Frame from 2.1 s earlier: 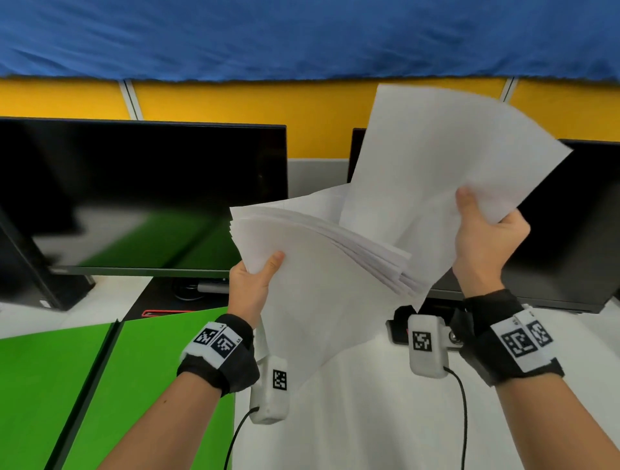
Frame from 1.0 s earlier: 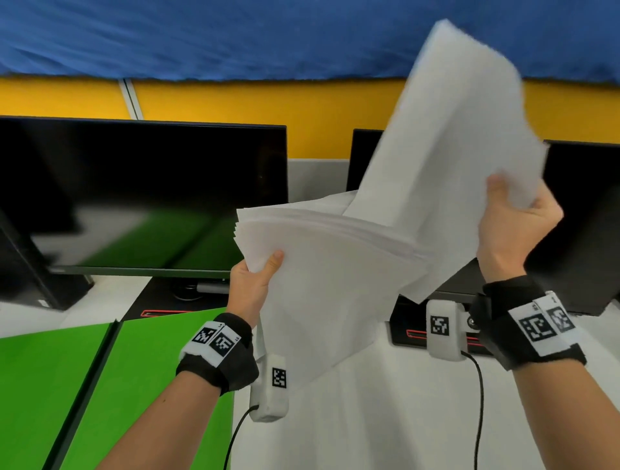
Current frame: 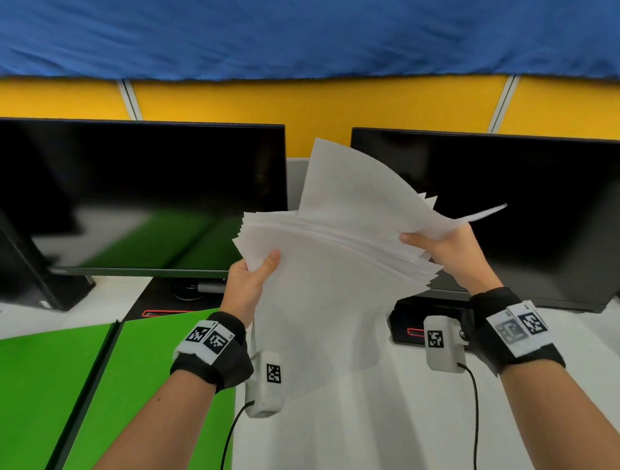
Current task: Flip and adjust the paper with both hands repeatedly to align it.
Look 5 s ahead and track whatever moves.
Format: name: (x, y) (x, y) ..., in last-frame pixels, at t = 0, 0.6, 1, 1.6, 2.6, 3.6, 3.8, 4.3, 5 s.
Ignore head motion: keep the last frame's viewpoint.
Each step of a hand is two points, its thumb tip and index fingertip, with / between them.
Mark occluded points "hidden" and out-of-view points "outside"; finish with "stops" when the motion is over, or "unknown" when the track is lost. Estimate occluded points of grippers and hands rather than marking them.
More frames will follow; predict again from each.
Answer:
stack of white paper sheets: (331, 271) (328, 279) (332, 275) (340, 275) (304, 237) (390, 329) (376, 361) (379, 341) (376, 325)
left hand: (276, 252)/(283, 247) (279, 249)/(281, 242) (274, 241)/(273, 232) (300, 275)/(288, 267) (250, 268)/(242, 265) (245, 334)/(251, 311) (276, 369)/(271, 334) (270, 321)/(263, 299) (298, 313)/(256, 278)
right hand: (403, 236)/(406, 224) (376, 247)/(374, 244) (370, 299)/(400, 237) (380, 298)/(388, 277) (432, 320)/(427, 295) (488, 340)/(485, 309) (464, 374)/(457, 336) (459, 336)/(462, 322) (471, 329)/(461, 303)

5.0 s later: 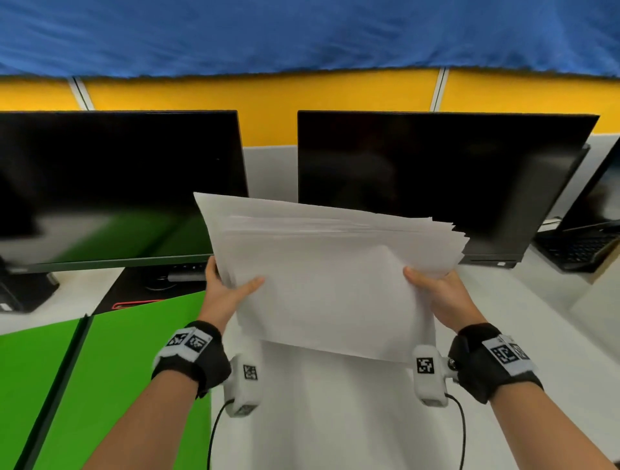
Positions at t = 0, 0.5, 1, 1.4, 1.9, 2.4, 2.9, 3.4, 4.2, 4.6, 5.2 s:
stack of white paper sheets: (331, 281) (330, 299) (330, 274) (325, 279) (325, 288) (316, 290) (312, 300) (302, 303) (323, 245) (321, 260) (309, 287)
left hand: (262, 279)/(222, 255) (245, 306)/(240, 290) (242, 275)/(232, 266) (253, 277)/(229, 270) (255, 283)/(227, 267) (258, 285)/(252, 272) (262, 287)/(251, 272) (263, 272)/(255, 262) (270, 238)/(268, 226) (282, 254)/(270, 239) (269, 250)/(263, 239)
right hand: (404, 270)/(401, 256) (408, 291)/(409, 276) (418, 273)/(421, 259) (394, 273)/(399, 260) (413, 245)/(412, 245) (331, 257)/(334, 222) (332, 250)/(319, 250) (327, 276)/(326, 268) (354, 252)/(359, 229) (353, 262)/(362, 245) (368, 213)/(367, 213)

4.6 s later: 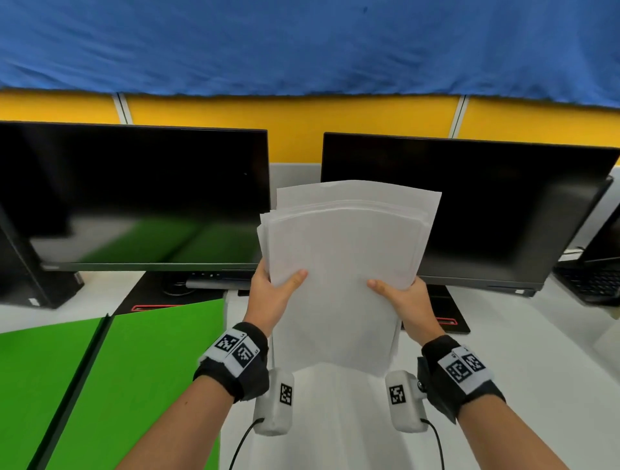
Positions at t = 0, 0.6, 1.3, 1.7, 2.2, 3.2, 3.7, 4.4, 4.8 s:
stack of white paper sheets: (339, 276) (327, 302) (335, 270) (336, 269) (329, 267) (326, 274) (284, 229) (350, 274) (344, 315)
left hand: (302, 268)/(290, 252) (290, 263)/(284, 252) (293, 234)/(281, 229) (296, 242)/(269, 231) (292, 236)/(272, 224) (297, 266)/(288, 261) (245, 246)/(241, 246) (266, 301)/(266, 281) (278, 313)/(271, 305)
right hand: (371, 280)/(380, 264) (389, 232)/(387, 233) (366, 263)/(372, 252) (395, 222)/(399, 207) (395, 207)/(392, 200) (356, 272)/(363, 258) (385, 278)/(387, 267) (414, 292)/(421, 278) (404, 310)/(410, 301)

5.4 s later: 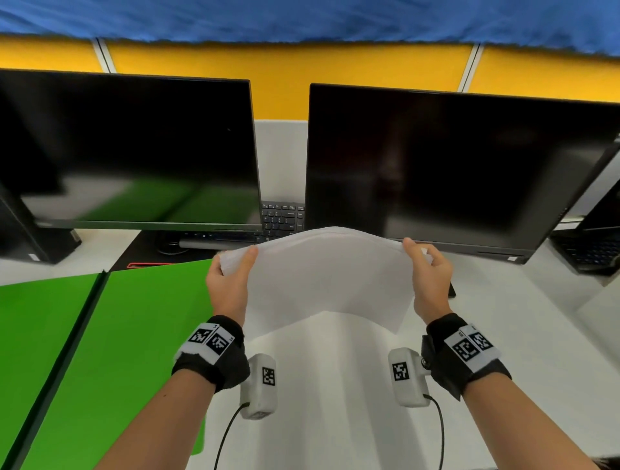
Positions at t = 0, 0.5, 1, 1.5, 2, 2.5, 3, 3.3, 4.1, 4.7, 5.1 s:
stack of white paper sheets: (327, 274) (327, 275) (319, 270) (316, 265) (319, 265) (319, 263) (316, 267) (314, 248) (316, 216) (312, 234) (313, 245)
left hand: (254, 248)/(244, 252) (245, 244)/(236, 249) (253, 265)/(222, 238) (257, 262)/(247, 253) (259, 263)/(250, 253) (258, 259)/(250, 250) (255, 265)/(248, 257) (262, 221)/(255, 224) (264, 196)/(264, 188) (275, 201)/(280, 199) (279, 196)/(280, 169)
right hand: (408, 240)/(411, 257) (411, 243)/(409, 247) (383, 259)/(385, 250) (372, 261)/(380, 250) (373, 263)/(381, 252) (379, 259)/(386, 248) (374, 257)/(380, 248) (372, 240)/(373, 237) (353, 221)/(357, 208) (352, 206)/(358, 194) (374, 175)/(365, 196)

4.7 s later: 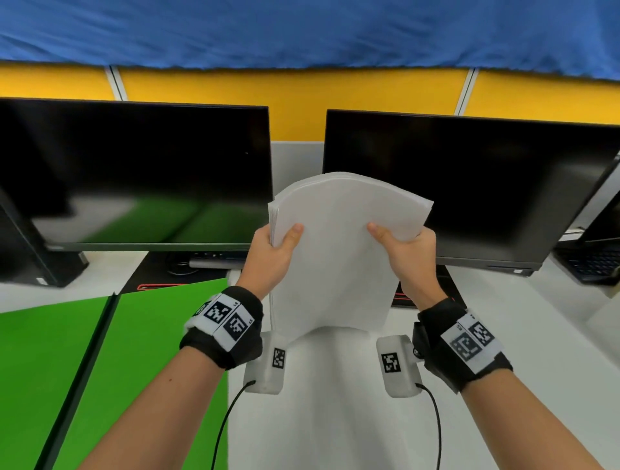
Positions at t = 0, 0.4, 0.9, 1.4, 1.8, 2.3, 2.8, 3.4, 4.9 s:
stack of white paper sheets: (335, 254) (339, 265) (336, 263) (336, 264) (331, 266) (331, 261) (325, 259) (326, 262) (331, 241)
left hand: (299, 223)/(303, 221) (306, 219)/(306, 193) (311, 220)/(298, 207) (307, 232)/(301, 227) (300, 247)/(295, 235) (302, 211)/(308, 205) (288, 197)/(296, 206) (300, 261)/(293, 253) (249, 265)/(246, 254)
right hand: (373, 226)/(377, 214) (396, 197)/(387, 217) (395, 194)/(390, 219) (368, 240)/(374, 226) (359, 249)/(366, 232) (379, 194)/(372, 204) (359, 234)/(365, 219) (348, 268)/(355, 255) (399, 267)/(401, 256)

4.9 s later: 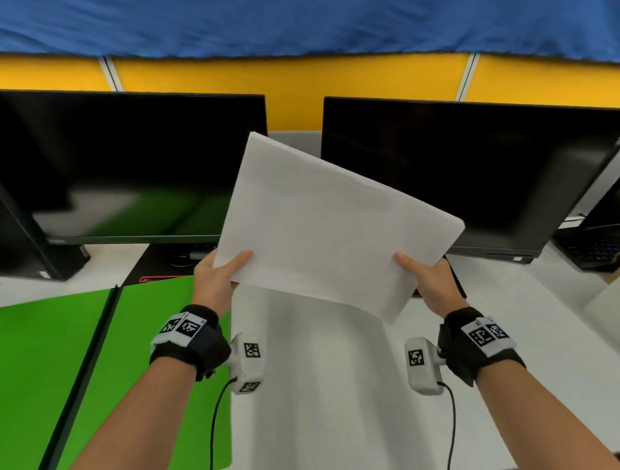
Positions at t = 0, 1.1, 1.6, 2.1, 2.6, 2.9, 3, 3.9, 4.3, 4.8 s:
stack of white paper sheets: (329, 231) (327, 283) (324, 281) (327, 281) (325, 284) (325, 286) (316, 281) (322, 253) (323, 269) (323, 257)
left hand: (249, 255)/(245, 244) (273, 278)/(261, 271) (274, 277)/(266, 268) (270, 280)/(263, 268) (272, 292)/(265, 278) (269, 281)/(261, 270) (267, 267)/(259, 256) (280, 221)/(272, 212) (292, 240)/(289, 227) (287, 225)/(292, 219)
right hand: (398, 256)/(400, 244) (390, 256)/(388, 255) (397, 242)/(393, 252) (385, 267)/(391, 254) (379, 275)/(387, 259) (383, 267)/(389, 254) (386, 257)/(391, 251) (366, 225)/(367, 215) (362, 238)/(366, 225) (357, 219)/(360, 210)

